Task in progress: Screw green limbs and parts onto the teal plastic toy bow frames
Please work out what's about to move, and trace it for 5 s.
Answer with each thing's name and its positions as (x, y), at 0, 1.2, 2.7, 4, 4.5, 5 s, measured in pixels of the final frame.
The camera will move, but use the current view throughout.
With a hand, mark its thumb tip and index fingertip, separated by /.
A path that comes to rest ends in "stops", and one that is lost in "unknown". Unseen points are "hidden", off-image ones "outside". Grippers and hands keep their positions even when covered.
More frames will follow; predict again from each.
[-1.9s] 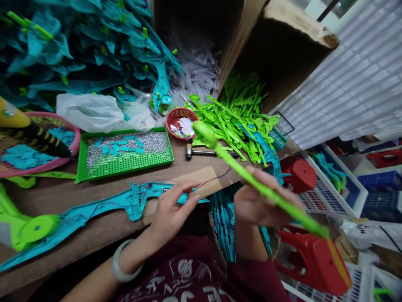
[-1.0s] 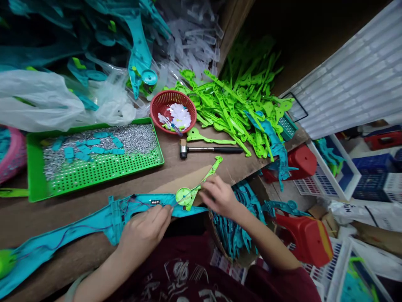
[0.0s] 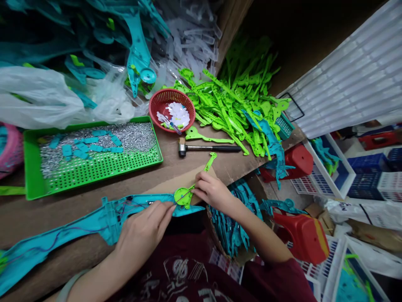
green limb half with wire channel: (197, 183) (195, 178) (199, 181) (193, 180) (192, 170) (195, 172)
translucent curved plastic blade: hidden hidden hidden (230, 197) (241, 179) (248, 167)
teal toy bow frame: (110, 220) (107, 216) (113, 218) (106, 220) (115, 204) (111, 212)
left hand: (174, 210)/(173, 208) (164, 198)/(161, 205) (165, 219)/(174, 202) (164, 216)/(174, 200) (168, 204)/(171, 190) (164, 211)/(174, 192)
right hand: (192, 190)/(195, 191) (181, 195)/(188, 191) (203, 28)/(198, 49) (229, 183)/(232, 172) unknown

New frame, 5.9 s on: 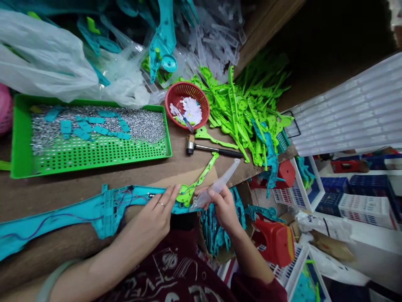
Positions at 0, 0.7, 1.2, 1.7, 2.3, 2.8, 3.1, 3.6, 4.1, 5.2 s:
translucent curved plastic blade: (217, 185) (216, 192) (214, 190) (216, 193) (235, 173) (206, 181) (205, 182) (203, 181) (209, 175) (208, 174)
left hand: (164, 214)/(175, 199) (165, 215)/(176, 198) (168, 209)/(178, 201) (168, 207)/(181, 194) (169, 203)/(180, 193) (168, 203)/(180, 192) (168, 204)/(179, 194) (168, 203)/(181, 193) (164, 210)/(177, 198) (152, 214)/(166, 201)
right hand: (207, 188)/(207, 190) (207, 197)/(198, 190) (205, 196)/(195, 187) (204, 200)/(195, 189) (225, 181)/(227, 182) (201, 184)/(203, 181) (200, 185)/(215, 168) (202, 186)/(197, 174) (188, 196)/(184, 193) (188, 195)/(183, 191)

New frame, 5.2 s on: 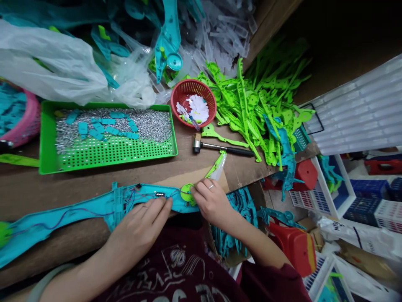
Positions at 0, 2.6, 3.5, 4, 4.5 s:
green limb half with wire channel: (206, 176) (206, 185) stops
translucent curved plastic blade: (215, 174) (214, 186) (214, 186) (210, 190) (211, 189)
green limb cover with disc: hidden (252, 167) (241, 166) (250, 175) (250, 175)
teal toy bow frame: (117, 206) (123, 200) (117, 211) (120, 211) (120, 209)
left hand: (157, 213)/(172, 200) (170, 217)/(180, 211) (168, 213)/(178, 207) (163, 214)/(180, 208) (163, 220)/(180, 208)
right hand: (194, 195)/(190, 191) (248, 172)/(243, 169) (235, 183)/(234, 175) (219, 186)/(213, 178) (219, 186)/(213, 180)

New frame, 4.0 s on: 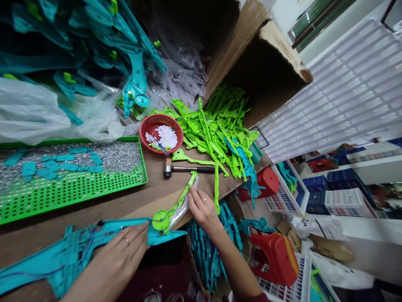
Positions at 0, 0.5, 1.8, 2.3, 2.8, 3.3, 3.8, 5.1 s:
small black-handled hammer: (188, 169) (188, 169) (188, 169) (188, 169) (188, 169) (188, 169) (184, 160) (188, 155)
left hand: (130, 246)/(151, 236) (130, 255)/(151, 236) (143, 240)/(156, 225) (138, 246)/(156, 229) (137, 252)/(156, 230) (137, 244)/(155, 228) (135, 244)/(154, 226) (133, 253)/(154, 230)
right hand: (191, 203)/(185, 196) (191, 203)/(185, 197) (192, 201)/(184, 193) (191, 201)/(185, 194) (191, 200)/(184, 192) (216, 184)/(211, 176) (200, 158)/(200, 158) (194, 194)/(187, 186)

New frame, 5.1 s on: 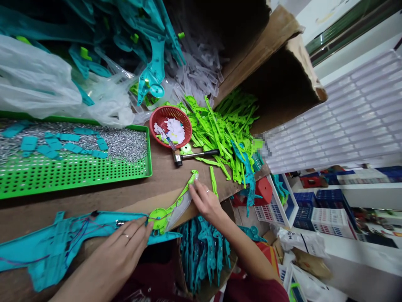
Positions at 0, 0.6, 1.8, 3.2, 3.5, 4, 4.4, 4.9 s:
translucent curved plastic blade: (182, 206) (182, 205) (183, 204) (187, 193) (186, 193) (184, 193) (182, 205) (189, 206)
green limb cover with disc: (214, 185) (214, 185) (215, 195) (180, 194) (179, 195) (178, 195) (177, 200) (179, 202)
left hand: (129, 250)/(151, 228) (131, 261)/(155, 228) (129, 248)/(151, 229) (128, 242)/(150, 225) (129, 245)/(150, 227) (138, 243)/(154, 225) (136, 246)/(158, 222) (137, 249)/(161, 228)
right hand: (195, 196)/(189, 186) (195, 193)/(189, 182) (219, 214)/(212, 195) (158, 226)/(164, 207) (153, 232)/(161, 211) (152, 228)/(158, 214) (199, 167)/(200, 164) (199, 171)/(200, 170)

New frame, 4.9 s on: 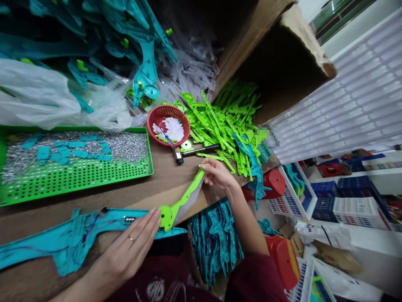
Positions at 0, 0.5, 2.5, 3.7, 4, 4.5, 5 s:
translucent curved plastic blade: (190, 200) (192, 202) (173, 207) stops
yellow electric screwdriver: hidden hidden (106, 77) (132, 79) (121, 76) (129, 87) (160, 117)
left hand: (145, 243)/(165, 222) (188, 196)/(187, 191) (143, 148)/(144, 140) (92, 142)/(106, 136) (82, 140)/(105, 144) (86, 149)/(102, 153) (129, 177)/(140, 171)
right hand: (199, 166)/(202, 165) (204, 168)/(204, 170) (57, 53)/(91, 60) (96, 45)/(118, 43) (73, 35)/(107, 33) (79, 54)/(113, 53) (123, 124)/(141, 111)

